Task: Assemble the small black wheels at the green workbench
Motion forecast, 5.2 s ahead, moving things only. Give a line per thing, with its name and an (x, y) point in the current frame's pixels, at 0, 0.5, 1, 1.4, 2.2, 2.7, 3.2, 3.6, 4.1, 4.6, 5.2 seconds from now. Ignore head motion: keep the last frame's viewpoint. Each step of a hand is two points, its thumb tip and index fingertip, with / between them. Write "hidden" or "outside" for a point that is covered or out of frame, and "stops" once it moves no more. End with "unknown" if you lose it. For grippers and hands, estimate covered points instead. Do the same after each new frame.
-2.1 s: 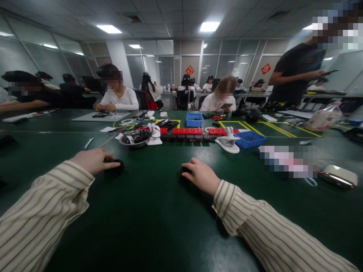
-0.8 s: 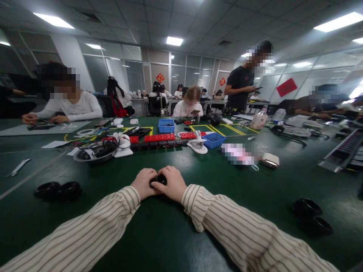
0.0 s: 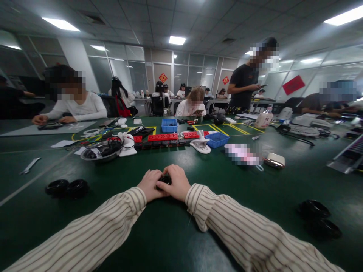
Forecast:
small black wheel: (164, 181) (162, 188) (164, 181) (164, 183) (163, 181) (162, 177) (160, 172) (162, 171) (161, 174) stops
left hand: (166, 193)/(165, 179) (164, 194)/(168, 183) (167, 195)/(165, 178) (164, 195)/(166, 182) (165, 192)/(162, 182) (164, 187)/(164, 174) (161, 182)/(164, 170) (165, 182)/(164, 170) (163, 181)/(160, 171) (163, 183)/(164, 174) (163, 183)/(164, 173)
right hand: (157, 184)/(164, 176) (162, 190)/(156, 188) (156, 187)/(164, 177) (156, 187)/(162, 179) (156, 184)/(163, 177) (158, 180)/(158, 168) (160, 172)/(158, 168) (159, 168)/(162, 162) (159, 174)/(158, 169) (155, 177)/(159, 166) (161, 175)/(157, 173)

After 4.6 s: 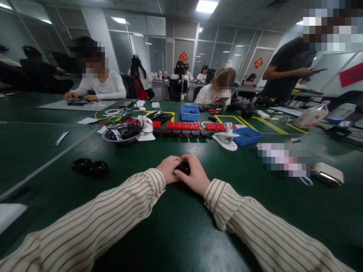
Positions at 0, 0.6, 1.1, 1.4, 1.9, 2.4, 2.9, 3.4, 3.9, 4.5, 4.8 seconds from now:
left hand: (182, 178)/(183, 168) (183, 178)/(184, 167) (181, 175)/(182, 168) (182, 175)/(183, 169) (181, 175)/(180, 166) (180, 178)/(180, 173) (184, 179)/(182, 167) (183, 184)/(185, 165) (182, 181)/(184, 169) (185, 185)/(182, 166) (181, 181)/(183, 171)
right hand: (176, 171)/(181, 160) (183, 171)/(178, 167) (177, 167)/(184, 159) (178, 171)/(182, 163) (176, 170)/(181, 161) (185, 175)/(180, 172) (177, 170)/(183, 165) (181, 173)/(179, 167) (176, 174)/(178, 169) (176, 172)/(182, 166) (181, 173)/(179, 170)

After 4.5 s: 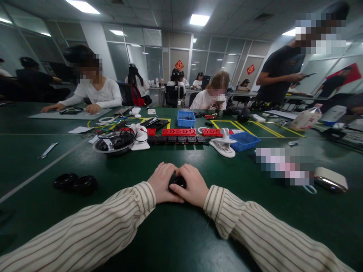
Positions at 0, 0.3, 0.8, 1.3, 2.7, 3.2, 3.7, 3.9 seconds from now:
left hand: (182, 199)/(177, 177) (177, 194)/(179, 183) (180, 199)/(180, 176) (176, 192)/(178, 185) (181, 196)/(179, 177) (174, 192)/(174, 185) (183, 196)/(179, 180) (180, 195)/(180, 183)
right hand: (170, 185)/(177, 177) (176, 186)/(173, 182) (171, 183)/(177, 176) (178, 187)/(172, 186) (171, 184)/(178, 175) (177, 190)/(174, 186) (172, 181)/(178, 177) (174, 183)/(176, 181)

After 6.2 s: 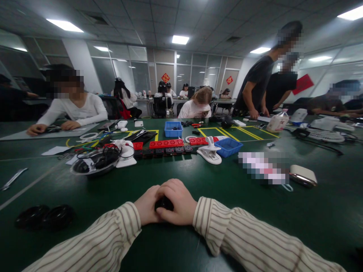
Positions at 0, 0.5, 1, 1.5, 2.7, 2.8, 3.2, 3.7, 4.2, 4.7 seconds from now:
small black wheel: (164, 205) (165, 200) (164, 202) (167, 194) (168, 202) (168, 202) (168, 196) (167, 201) (168, 198) (164, 198)
left hand: (166, 216)/(171, 198) (168, 212)/(171, 196) (166, 210)/(170, 199) (166, 203)/(173, 189) (158, 210)/(151, 187) (161, 208)/(153, 186) (172, 209)/(165, 187) (166, 209)/(166, 198) (166, 206)/(161, 194) (170, 206)/(165, 194)
right hand: (157, 211)/(158, 198) (155, 208)/(163, 193) (167, 207)/(159, 200) (161, 198)/(164, 189) (178, 188)/(180, 178) (177, 188)/(178, 178) (167, 192)/(171, 179) (164, 198)/(159, 191) (160, 195)/(167, 188) (165, 195)/(158, 189)

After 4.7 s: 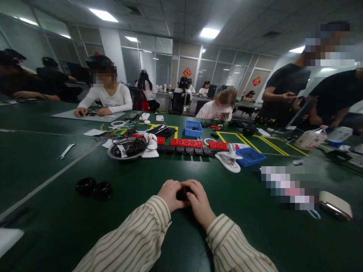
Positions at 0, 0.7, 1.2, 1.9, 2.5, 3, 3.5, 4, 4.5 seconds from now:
left hand: (189, 203)/(185, 191) (186, 197)/(185, 188) (186, 197)/(184, 185) (188, 200)/(186, 173) (184, 200)/(185, 195) (187, 200)/(186, 188) (184, 201)/(190, 183) (185, 199)/(184, 191) (188, 206)/(187, 187)
right hand: (189, 193)/(182, 186) (189, 194)/(184, 184) (184, 189)/(190, 183) (188, 189)/(190, 179) (190, 197)/(184, 195) (184, 192)/(187, 187) (190, 199)/(182, 192) (187, 194)/(184, 188) (186, 193)/(185, 185)

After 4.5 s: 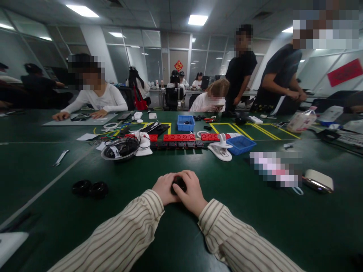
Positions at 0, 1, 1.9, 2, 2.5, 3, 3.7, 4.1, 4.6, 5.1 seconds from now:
right hand: (175, 184)/(175, 177) (175, 185)/(180, 176) (177, 186)/(174, 176) (176, 184)/(178, 173) (179, 187)/(171, 185) (174, 185)/(179, 179) (174, 188)/(175, 177) (176, 187)/(177, 182) (180, 195)/(171, 189) (174, 187)/(180, 178)

